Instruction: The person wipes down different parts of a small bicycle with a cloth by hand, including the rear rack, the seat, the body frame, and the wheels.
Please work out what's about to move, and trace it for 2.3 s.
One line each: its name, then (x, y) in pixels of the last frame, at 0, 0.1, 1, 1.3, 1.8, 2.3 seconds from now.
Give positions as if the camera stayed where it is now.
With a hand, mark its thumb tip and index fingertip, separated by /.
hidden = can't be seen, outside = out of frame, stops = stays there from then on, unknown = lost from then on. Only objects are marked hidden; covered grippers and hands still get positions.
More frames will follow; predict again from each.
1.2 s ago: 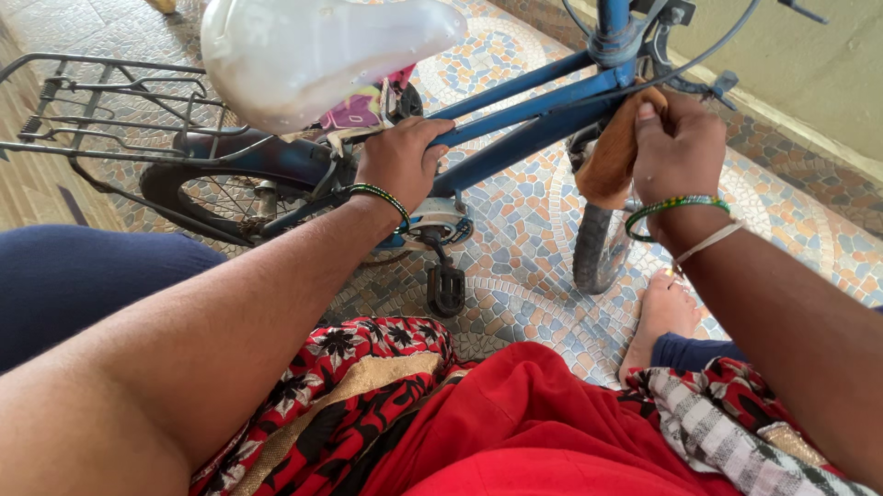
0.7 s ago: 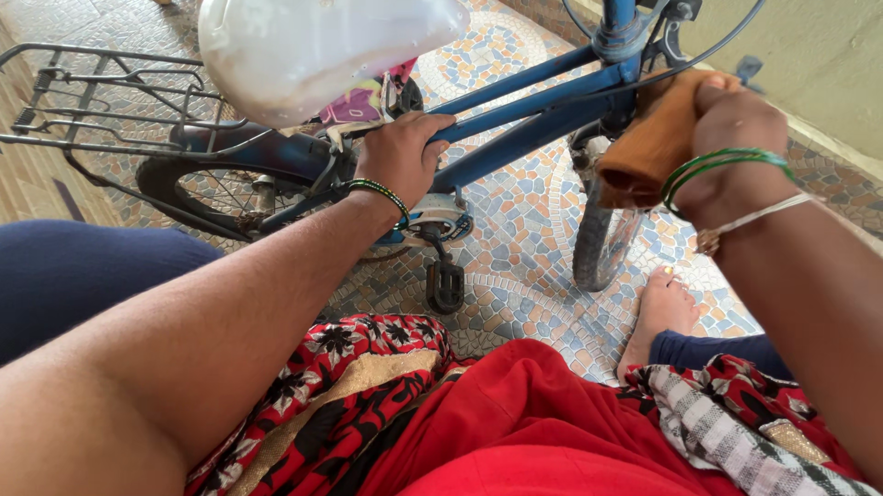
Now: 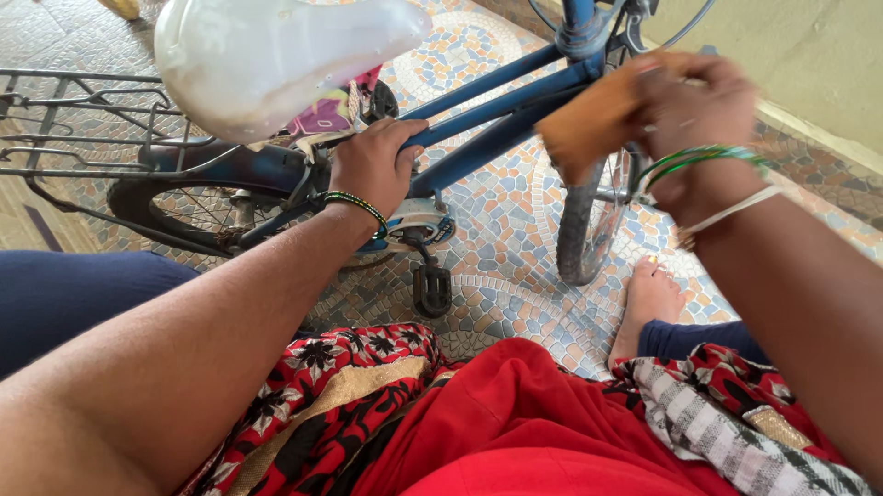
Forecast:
orange-brown cloth: (602, 117) (578, 132) (690, 33) (644, 76) (626, 90) (603, 112)
right hand: (655, 61)/(667, 56) (620, 76)/(635, 74) (708, 73)/(720, 27) (658, 104)/(656, 67) (636, 108)/(645, 81) (595, 113)/(617, 102)

